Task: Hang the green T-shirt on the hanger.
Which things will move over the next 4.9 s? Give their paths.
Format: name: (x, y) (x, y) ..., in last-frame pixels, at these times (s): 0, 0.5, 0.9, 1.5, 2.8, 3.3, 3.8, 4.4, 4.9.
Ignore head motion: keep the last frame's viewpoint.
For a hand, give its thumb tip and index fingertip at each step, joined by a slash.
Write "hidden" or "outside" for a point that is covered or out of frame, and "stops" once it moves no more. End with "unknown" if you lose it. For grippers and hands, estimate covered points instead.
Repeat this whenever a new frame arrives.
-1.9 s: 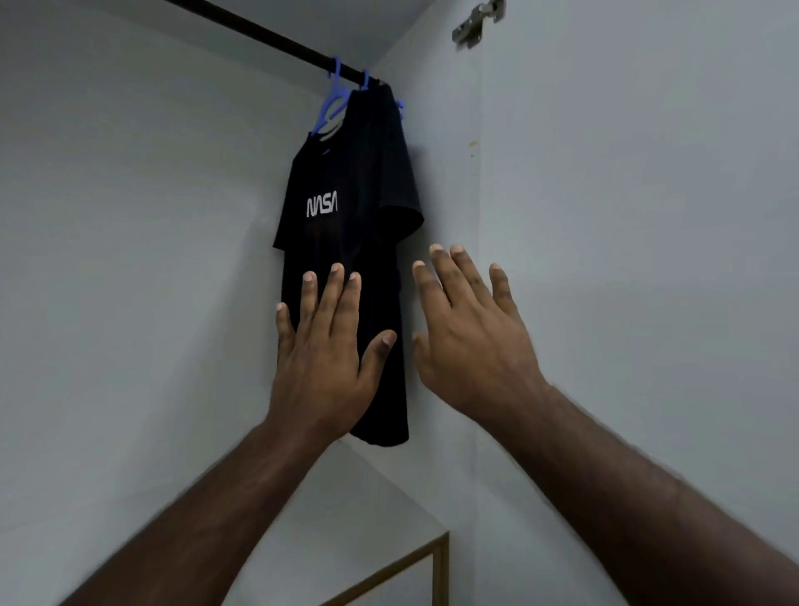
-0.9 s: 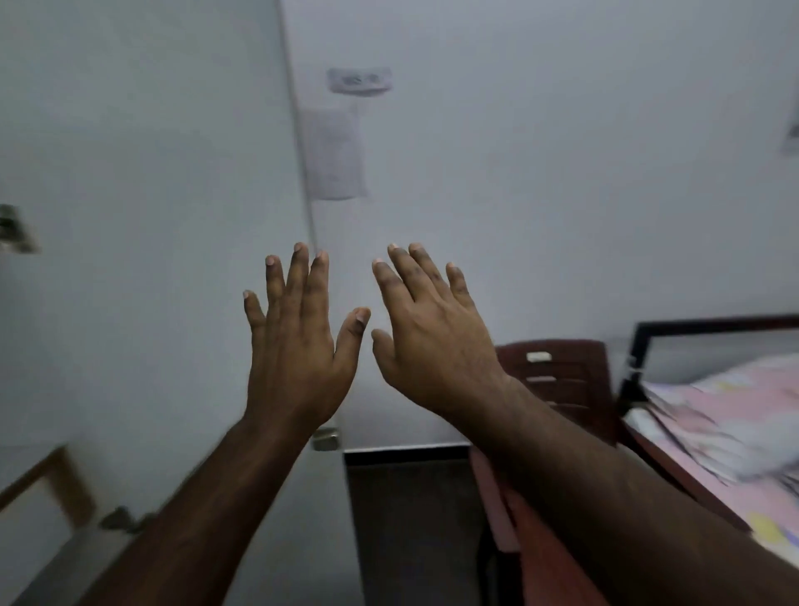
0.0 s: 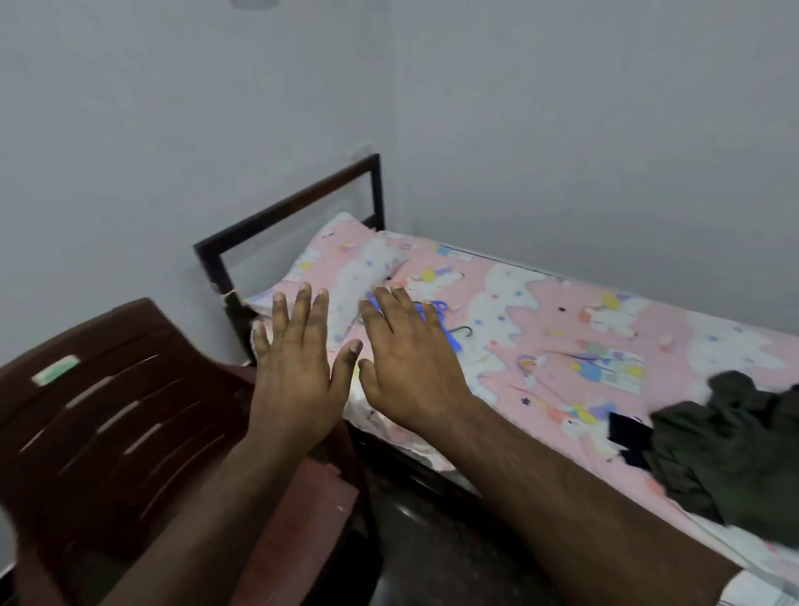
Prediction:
green FINISH STRONG T-shirt: (705, 450) (705, 450) (705, 450) (705, 450) (680, 477) (633, 431) (572, 417) (550, 439) (564, 440)
left hand: (355, 341)/(320, 293) (500, 326)/(489, 296) (631, 326)/(619, 303) (725, 335)/(718, 320) (748, 432)/(744, 438) (657, 341)/(655, 346) (610, 366)/(590, 346) (635, 374)/(624, 359) (639, 331)/(639, 339)
right hand: (367, 358)/(368, 302) (515, 348)/(530, 309) (642, 354)/(661, 321) (727, 357)/(747, 342) (775, 452)/(774, 454) (739, 394)/(738, 394) (671, 392)/(675, 391) (690, 387)/(698, 391) (639, 340)/(631, 342)

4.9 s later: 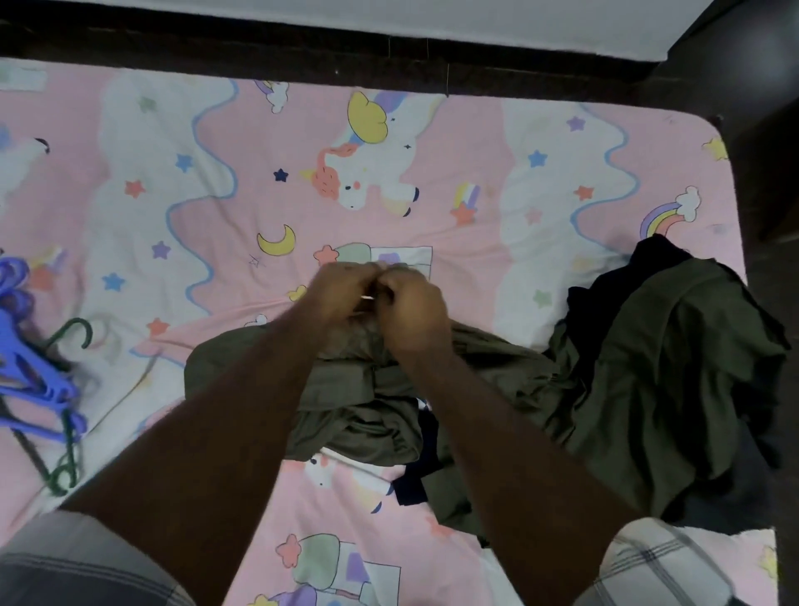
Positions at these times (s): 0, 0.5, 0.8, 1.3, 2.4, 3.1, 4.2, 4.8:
green FINISH STRONG T-shirt: (356, 381) (334, 370) (338, 372) (325, 356) (293, 375) (27, 286) hidden outside
left hand: (383, 265)/(388, 281) (230, 325)/(224, 326) (234, 336)/(241, 337) (164, 362)/(175, 375) (112, 350)/(112, 344) unknown
right hand: (385, 289)/(376, 286) (316, 320)/(317, 304) (310, 310)/(319, 282) (188, 386)/(192, 387) (273, 234)/(256, 238) unknown

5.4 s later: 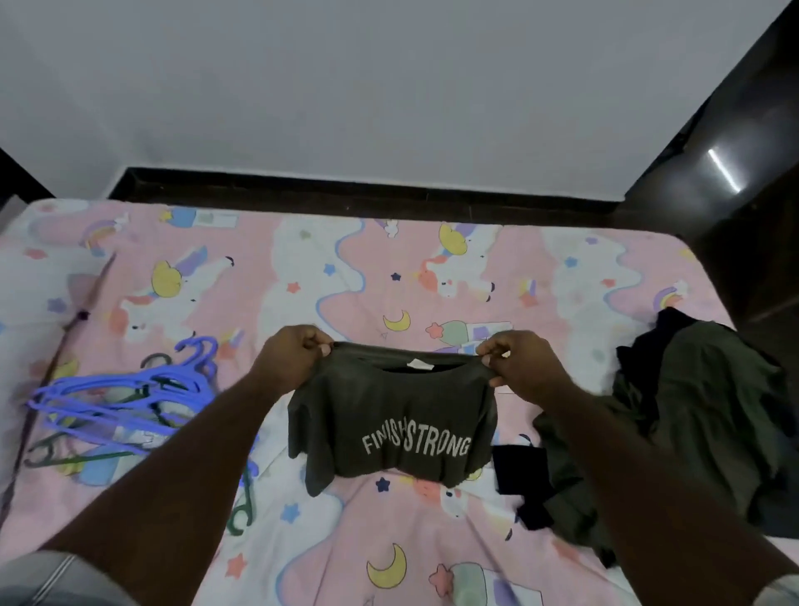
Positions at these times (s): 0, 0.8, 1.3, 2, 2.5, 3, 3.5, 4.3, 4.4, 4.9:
green FINISH STRONG T-shirt: (397, 425) (396, 399) (406, 397) (406, 397) (406, 397) (406, 397) (406, 397) (409, 409) (409, 410) (409, 400)
blue plastic hanger: (144, 400) (144, 400) (144, 400) (132, 402) (140, 405) (263, 341) (348, 293) (353, 269) (355, 271) (388, 296)
left hand: (323, 353)/(330, 354) (356, 361)/(342, 350) (254, 420)/(247, 404) (189, 441)/(191, 427) (189, 437)/(196, 427) (263, 376)/(267, 364) (380, 324)/(382, 320) (387, 288)/(389, 287) (388, 289)/(390, 287) (416, 313)/(416, 310)
right hand: (492, 359)/(482, 358) (430, 366)/(438, 338) (293, 412)/(301, 393) (213, 452)/(225, 440) (224, 444)/(225, 443) (327, 396)/(330, 392) (425, 358)/(420, 349) (446, 335)/(439, 328) (449, 333)/(443, 330) (436, 316)/(431, 310)

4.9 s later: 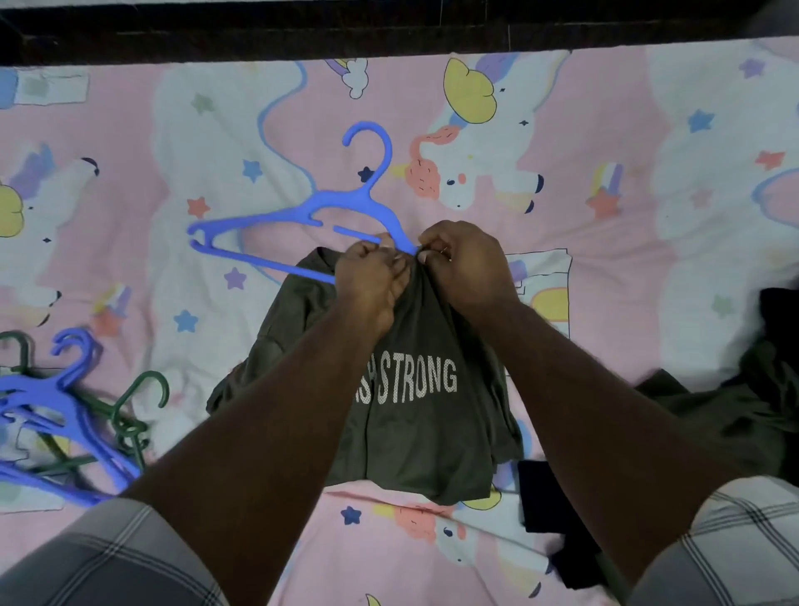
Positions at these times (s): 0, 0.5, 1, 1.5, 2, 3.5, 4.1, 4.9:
green FINISH STRONG T-shirt: (393, 381) (386, 380) (375, 384) (392, 387) (402, 389) (417, 395) (419, 398) (414, 381)
blue plastic hanger: (335, 227) (362, 255) (359, 253) (398, 262) (418, 274) (450, 269) (473, 268) (458, 287)
left hand: (394, 250)/(396, 244) (305, 269)/(313, 277) (254, 257)/(249, 248) (330, 290)/(339, 284) (360, 285)/(354, 292) (326, 257)/(337, 256) (378, 271)/(377, 278) (323, 225)/(324, 246)
right hand: (430, 255)/(422, 243) (406, 251)/(402, 242) (356, 284)/(353, 277) (343, 284)/(337, 277) (372, 295)/(364, 282) (533, 216)/(521, 210) (551, 227)/(540, 217) (504, 228)/(498, 212)

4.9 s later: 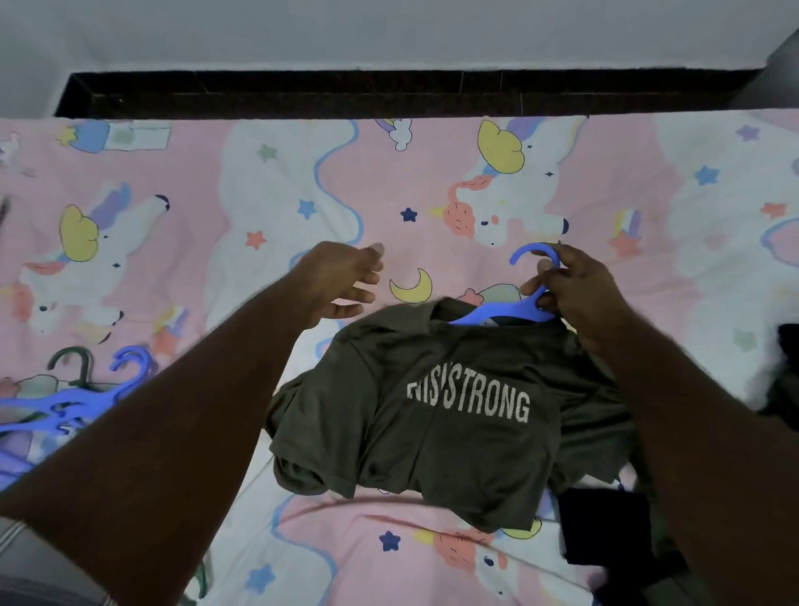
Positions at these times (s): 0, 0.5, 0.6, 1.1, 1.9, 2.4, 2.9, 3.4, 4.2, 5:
green FINISH STRONG T-shirt: (449, 406) (442, 412) (441, 422) hidden hidden hidden hidden hidden hidden hidden
blue plastic hanger: (502, 312) (490, 295) (489, 285) hidden hidden hidden hidden hidden hidden hidden
left hand: (382, 254)/(379, 274) (385, 294)/(386, 303) (373, 292)/(378, 307) unknown
right hand: (541, 262)/(533, 248) (547, 212)/(525, 196) (561, 189)/(536, 168) unknown

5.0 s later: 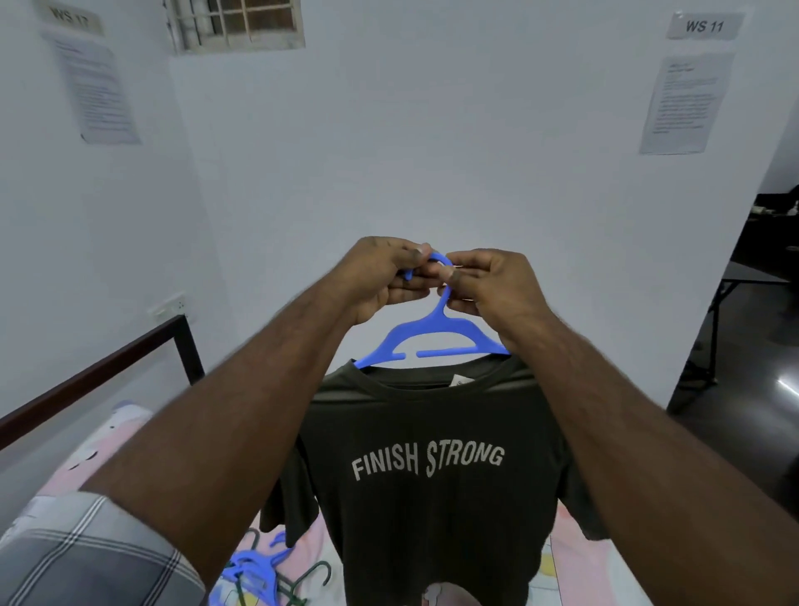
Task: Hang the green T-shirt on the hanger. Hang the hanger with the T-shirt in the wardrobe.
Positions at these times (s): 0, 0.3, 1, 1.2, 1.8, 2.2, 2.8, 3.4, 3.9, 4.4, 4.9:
green FINISH STRONG T-shirt: (434, 481) (434, 487) (455, 468) (465, 468) (471, 476) (463, 485) (386, 469) (313, 427) (265, 425) (205, 507) outside
blue plastic hanger: (432, 340) (437, 348) (474, 323) (489, 321) (509, 330) (474, 334) (407, 316) (300, 252) (247, 259) (109, 282) hidden
left hand: (422, 250)/(433, 259) (428, 260)/(431, 273) (323, 376)/(325, 366) (293, 351)/(300, 346) (329, 357)/(333, 369) (357, 343)/(365, 327) (325, 333)/(335, 334) (206, 278)/(216, 286) (70, 333)/(112, 325) outside unknown
right hand: (440, 270)/(446, 262) (436, 268)/(428, 260) (493, 246)/(486, 239) (511, 246)/(502, 239) (540, 256)/(531, 247) (500, 256)/(493, 248) (444, 243)/(442, 233) (461, 286)/(450, 275) (416, 286)/(401, 276) (354, 293)/(329, 288) (105, 346)/(48, 349)

